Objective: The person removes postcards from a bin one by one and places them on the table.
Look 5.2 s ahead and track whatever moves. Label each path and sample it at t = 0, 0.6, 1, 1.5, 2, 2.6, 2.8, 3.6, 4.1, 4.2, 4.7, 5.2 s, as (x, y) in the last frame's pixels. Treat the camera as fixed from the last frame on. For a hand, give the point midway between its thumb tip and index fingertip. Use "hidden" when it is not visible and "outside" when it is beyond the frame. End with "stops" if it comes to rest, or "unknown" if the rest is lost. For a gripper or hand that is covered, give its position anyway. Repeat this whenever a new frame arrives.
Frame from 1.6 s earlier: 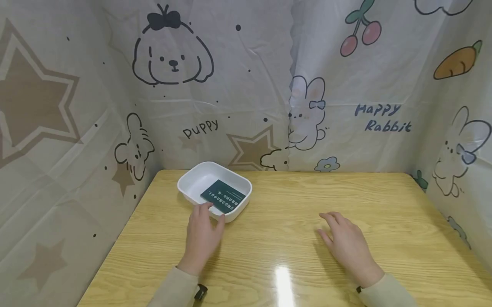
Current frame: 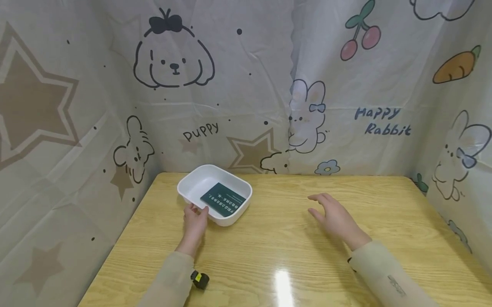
white plastic bin: (214, 195) (220, 197) (229, 199) (235, 200) (239, 200) (243, 199) (244, 200) (253, 205) (260, 211) (262, 212) (267, 218) (269, 221)
green postcard with white text: (223, 200) (228, 202) (235, 205) (241, 207) (243, 207) (247, 206) (248, 207) (256, 213) (263, 220) (264, 222) (269, 227) (272, 231)
left hand: (195, 203) (199, 204) (206, 203) (209, 203) (212, 201) (216, 200) (217, 200) (224, 204) (230, 208) (231, 209) (236, 212) (238, 214)
right hand: (301, 201) (296, 202) (291, 200) (284, 200) (272, 197) (265, 194) (265, 197) (273, 206) (281, 214) (282, 216) (288, 223) (290, 228)

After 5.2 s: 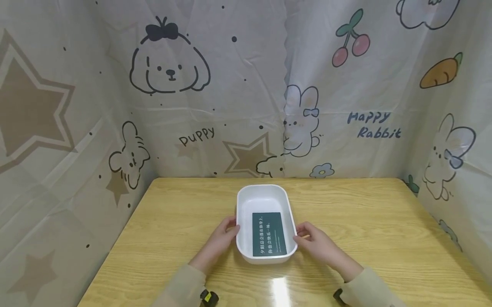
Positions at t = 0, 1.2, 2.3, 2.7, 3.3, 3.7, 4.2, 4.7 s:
white plastic bin: (266, 223) (266, 225) (268, 234) (268, 237) (268, 241) (268, 242) stops
green postcard with white text: (269, 234) (269, 235) (271, 245) (270, 249) (270, 253) (271, 254) stops
left hand: (234, 218) (233, 213) (235, 220) (234, 223) (234, 227) stops
right hand: (287, 230) (284, 213) (287, 223) (287, 227) (288, 230) stops

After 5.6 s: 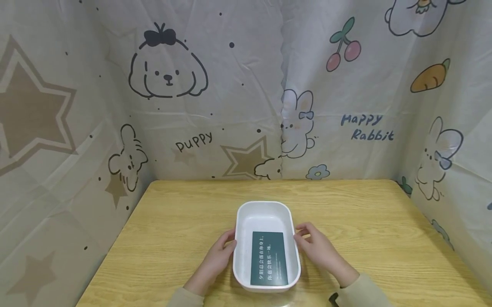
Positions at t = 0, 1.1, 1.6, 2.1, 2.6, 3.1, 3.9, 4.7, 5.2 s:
right hand: (288, 229) (283, 222) (269, 227) (266, 230) (265, 233) stops

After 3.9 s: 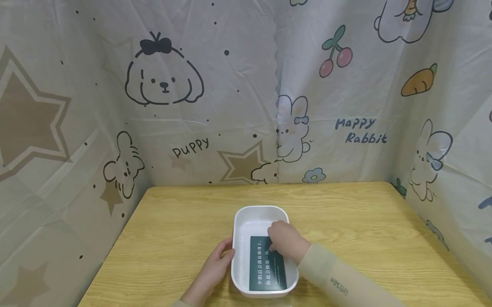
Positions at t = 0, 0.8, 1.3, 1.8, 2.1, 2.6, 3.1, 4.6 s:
green postcard with white text: (268, 263) (268, 263) (267, 262) (268, 262) (268, 262) (267, 260) hidden (319, 253)
right hand: (265, 241) (265, 241) (264, 239) (264, 239) (263, 238) (262, 231) unknown

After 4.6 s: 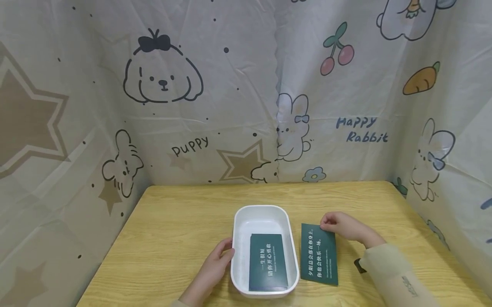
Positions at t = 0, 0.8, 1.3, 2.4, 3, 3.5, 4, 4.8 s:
right hand: (313, 224) (307, 230) (307, 230) (297, 221) (264, 232) (262, 238) (263, 240) (263, 231)

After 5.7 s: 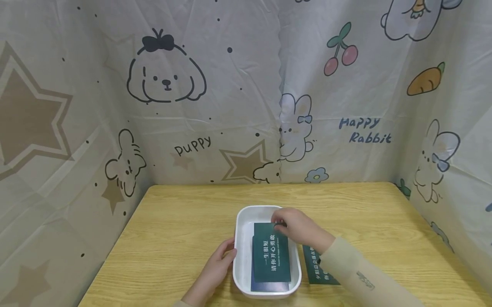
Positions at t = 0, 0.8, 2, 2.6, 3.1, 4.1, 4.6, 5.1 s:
green postcard with white text: (272, 252) (281, 237) (324, 248) (323, 252) (322, 254) stops
right hand: (267, 224) (280, 208) (315, 217) (313, 221) (311, 225) (310, 229) stops

